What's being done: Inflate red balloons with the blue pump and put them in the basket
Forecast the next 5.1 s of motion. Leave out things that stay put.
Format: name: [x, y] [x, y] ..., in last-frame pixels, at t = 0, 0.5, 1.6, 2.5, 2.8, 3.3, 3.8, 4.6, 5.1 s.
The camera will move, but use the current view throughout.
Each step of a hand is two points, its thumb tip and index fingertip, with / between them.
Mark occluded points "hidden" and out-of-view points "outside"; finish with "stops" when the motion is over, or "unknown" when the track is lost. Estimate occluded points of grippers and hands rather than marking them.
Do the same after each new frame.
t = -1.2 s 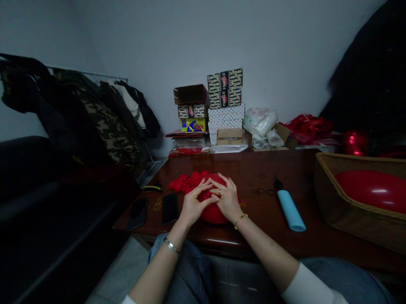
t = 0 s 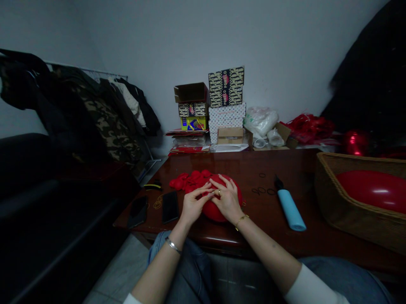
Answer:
inflated red balloon: [221, 198] [221, 198] [217, 204] [219, 204] [219, 205] [221, 204] [224, 200] [227, 203] [227, 205]
left hand: [212, 195]/[212, 190] [210, 197]/[212, 199] [215, 208]/[220, 210] [215, 218]/[207, 223] [205, 202]/[210, 207] [223, 212]/[219, 190] [224, 203]/[224, 204] [225, 210]/[225, 210] [220, 207]/[221, 208]
right hand: [210, 195]/[210, 198] [213, 196]/[208, 198] [214, 208]/[215, 214] [224, 205]/[217, 206] [224, 204]/[217, 202] [225, 202]/[218, 198] [223, 203]/[218, 199] [225, 202]/[216, 198] [230, 204]/[228, 208]

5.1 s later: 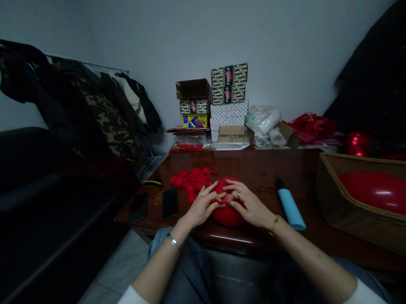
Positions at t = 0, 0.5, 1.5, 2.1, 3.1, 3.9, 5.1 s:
inflated red balloon: [228, 203] [228, 209] [226, 211] [224, 204] [221, 208] [218, 215] [226, 206]
left hand: [221, 204]/[222, 206] [219, 195]/[218, 198] [220, 194]/[219, 196] [218, 200]/[220, 199] [221, 206]/[222, 206] [210, 201]/[218, 203] [224, 196]/[228, 194]
right hand: [231, 202]/[229, 206] [232, 201]/[241, 213] [219, 199]/[221, 182] [221, 202]/[216, 203] [218, 207]/[217, 210] [224, 202]/[221, 199] [229, 198]/[225, 193]

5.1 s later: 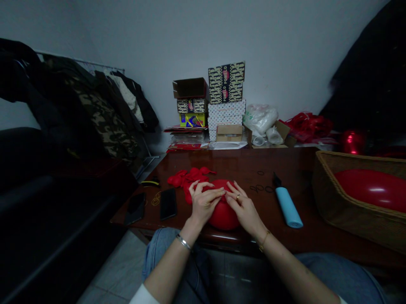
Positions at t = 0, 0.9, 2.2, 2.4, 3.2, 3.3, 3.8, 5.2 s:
inflated red balloon: [223, 206] [232, 207] [227, 217] [227, 219] [230, 218] [230, 218] [231, 219] [227, 220]
left hand: [221, 196]/[225, 193] [218, 199]/[227, 202] [218, 192]/[220, 190] [217, 191]/[219, 188] [222, 192]/[217, 183] [224, 196]/[220, 187] [224, 200]/[229, 192] [224, 196]/[226, 191]
right hand: [227, 198]/[223, 193] [229, 196]/[221, 195] [227, 198]/[226, 193] [224, 200]/[224, 196] [230, 194]/[227, 194] [231, 194]/[228, 194] [231, 190]/[229, 193] [233, 190]/[229, 193]

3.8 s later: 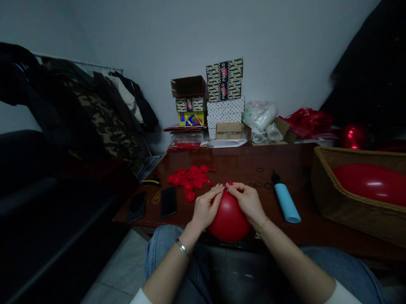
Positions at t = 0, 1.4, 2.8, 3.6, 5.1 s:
inflated red balloon: [229, 215] [225, 216] [223, 211] [220, 220] [224, 222]
left hand: [222, 196]/[227, 188] [222, 193]/[224, 188] [218, 231]/[217, 187] [210, 190]/[219, 188] [218, 190]/[227, 196]
right hand: [229, 187]/[227, 190] [230, 187]/[227, 189] [230, 227]/[229, 188] [220, 200]/[215, 198] [225, 195]/[221, 191]

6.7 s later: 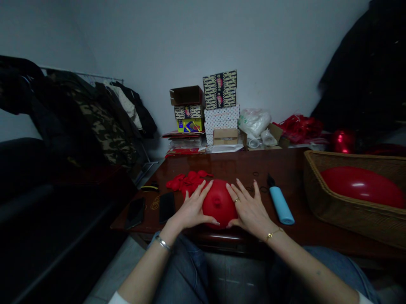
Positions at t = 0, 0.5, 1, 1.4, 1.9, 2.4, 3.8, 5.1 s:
inflated red balloon: [219, 203] [233, 189] [255, 177] [286, 163] [332, 156] [356, 158] [385, 169] [378, 168]
right hand: [226, 222]/[228, 185] [241, 207]/[243, 178] [262, 196]/[268, 169] [292, 184]/[306, 156] [338, 179]/[369, 148] [361, 183]/[405, 151] [397, 192]/outside [397, 191]/[398, 166]

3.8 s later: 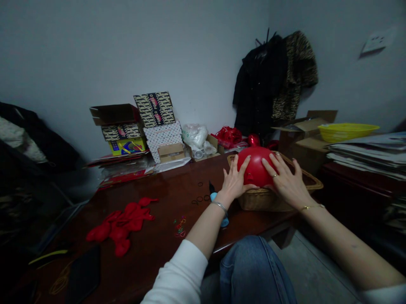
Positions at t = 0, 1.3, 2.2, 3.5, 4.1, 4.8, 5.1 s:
inflated red balloon: [257, 167] [255, 167] [256, 167] [254, 163] [260, 164] [245, 151] [245, 157]
left hand: [256, 187]/[249, 158] [259, 186]/[249, 160] [249, 178]/[247, 162] [245, 186]/[242, 179] [244, 182]/[243, 172] [224, 180]/[222, 171] [218, 184]/[211, 168]
right hand: [266, 181]/[265, 161] [267, 180]/[262, 164] [265, 180]/[260, 166] [251, 188]/[244, 177] [251, 177]/[249, 161] [245, 180]/[244, 166] [239, 182]/[237, 166]

